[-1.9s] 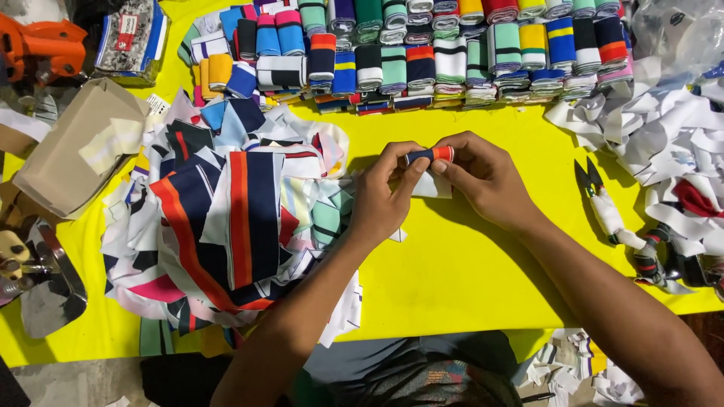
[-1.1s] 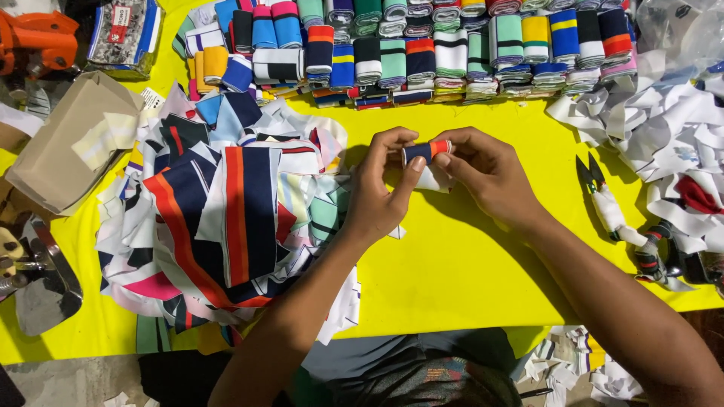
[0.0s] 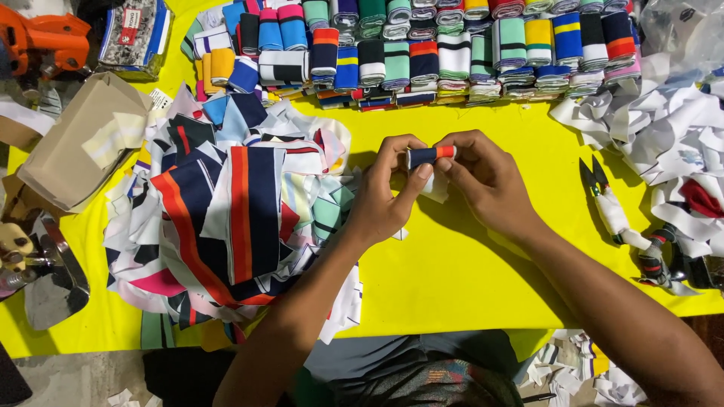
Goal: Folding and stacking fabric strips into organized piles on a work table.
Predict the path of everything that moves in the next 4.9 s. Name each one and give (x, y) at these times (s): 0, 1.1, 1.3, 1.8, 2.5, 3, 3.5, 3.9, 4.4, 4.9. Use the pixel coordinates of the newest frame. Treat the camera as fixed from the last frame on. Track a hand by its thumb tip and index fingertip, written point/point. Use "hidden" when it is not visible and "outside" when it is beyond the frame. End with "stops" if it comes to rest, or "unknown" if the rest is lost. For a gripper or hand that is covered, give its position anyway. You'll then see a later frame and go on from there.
right hand: (443, 166)/(436, 149) (441, 164)/(428, 142) (440, 164)/(425, 135) (448, 163)/(436, 148) (440, 166)/(433, 147) (440, 168)/(433, 148) (442, 171)/(429, 152) (445, 163)/(439, 135) (445, 164)/(436, 140) (449, 159)/(449, 124)

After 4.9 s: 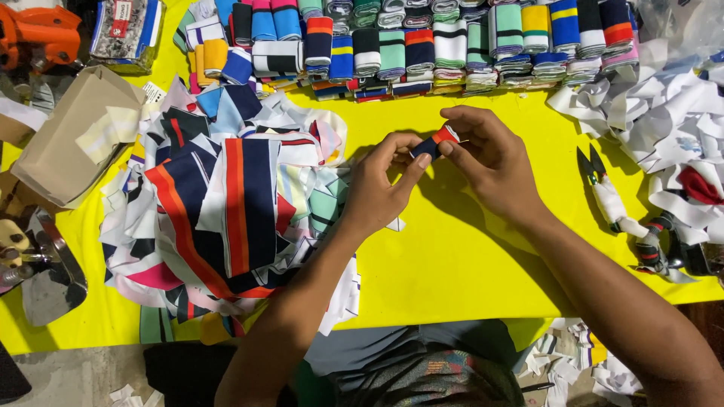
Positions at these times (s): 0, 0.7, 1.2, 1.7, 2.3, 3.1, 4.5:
navy and orange striped fabric strip: (434, 144) (475, 26) (473, 41) stops
mint green fabric strip with black stripe: (325, 203) (325, 203) (325, 203) (325, 203) (390, 181) (496, 143) (493, 117)
left hand: (426, 159)/(425, 145) (456, 166)/(452, 158) (453, 101)/(461, 67) (453, 108)/(460, 87) (362, 187)/(388, 187) (394, 213)/(403, 176) (486, 106)/(510, 106)
right hand: (445, 146)/(445, 110) (479, 17)/(473, 24) (476, 26)/(473, 23) (471, 32)/(471, 19) (385, 200)/(383, 194) (596, 110)/(576, 125) (525, 165)/(498, 134)

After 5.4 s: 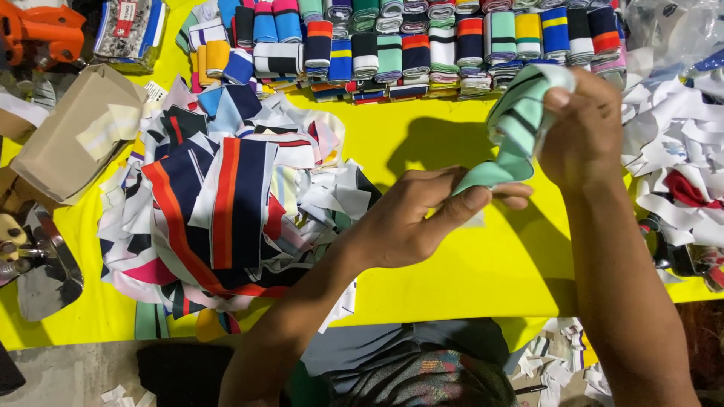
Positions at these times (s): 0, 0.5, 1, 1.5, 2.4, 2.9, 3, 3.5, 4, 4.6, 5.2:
mint green fabric strip with black stripe: (515, 133) (484, 165) (464, 145) (463, 142) (433, 162) (434, 159) stops
left hand: (485, 198)/(526, 193) (466, 198)/(449, 181) (426, 154)/(406, 130) (424, 162)/(405, 136) (419, 158)/(422, 146) (407, 152)/(412, 138) (400, 150)/(410, 137) (411, 151)/(413, 136) (413, 151)/(412, 139) (399, 157)/(413, 145) (414, 155)/(415, 144)
right hand: (550, 96)/(539, 110) (514, 113)/(516, 149) (472, 124)/(430, 96) (473, 115)/(422, 93) (434, 158)/(433, 147) (444, 146)/(434, 135) (448, 150)/(436, 142) (436, 154)/(425, 130) (435, 158)/(427, 143) (447, 152)/(435, 146) (448, 152)/(431, 133)

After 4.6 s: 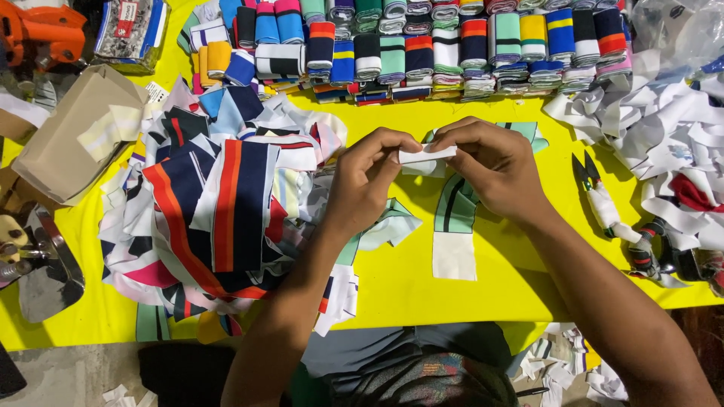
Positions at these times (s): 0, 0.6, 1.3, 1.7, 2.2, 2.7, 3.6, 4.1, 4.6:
left hand: (400, 157)/(415, 145) (416, 155)/(416, 144) (417, 162)/(418, 146) (407, 159)/(417, 148) (414, 158)/(420, 144) (418, 157)/(418, 145) (416, 157)/(415, 141) (414, 164)/(418, 149) (420, 160)/(415, 138)

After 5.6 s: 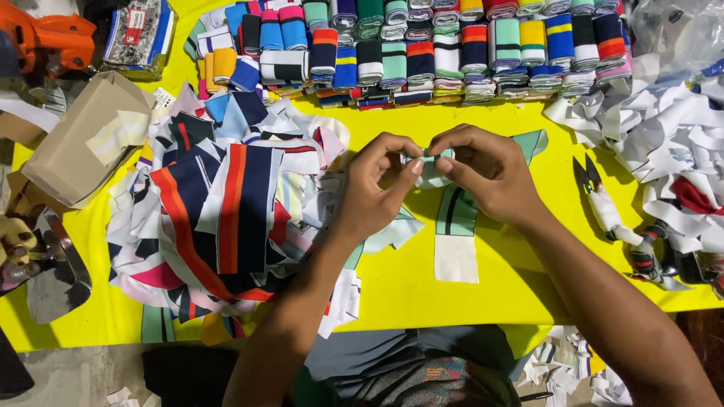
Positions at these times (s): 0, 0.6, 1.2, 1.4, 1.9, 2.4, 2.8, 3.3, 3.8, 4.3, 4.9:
mint green fabric strip with black stripe: (430, 166) (437, 157) (464, 128) (479, 137) (469, 133) (441, 159) (427, 163) stops
left hand: (417, 164)/(421, 153) (427, 175)/(421, 158) (450, 202)/(461, 186) (444, 212)/(462, 183) (411, 212)/(436, 152) (426, 170)/(416, 117) (411, 159)/(414, 147) (415, 161)/(413, 131) (423, 168)/(415, 131) (413, 161)/(415, 147) (414, 164)/(412, 142)
right hand: (439, 161)/(426, 148) (443, 155)/(438, 138) (476, 81)/(487, 64) (526, 12)/(568, 46) (564, 9)/(599, 33) (448, 145)/(444, 127) (436, 160)/(421, 143) (435, 156)/(427, 130) (434, 162)/(422, 147) stops

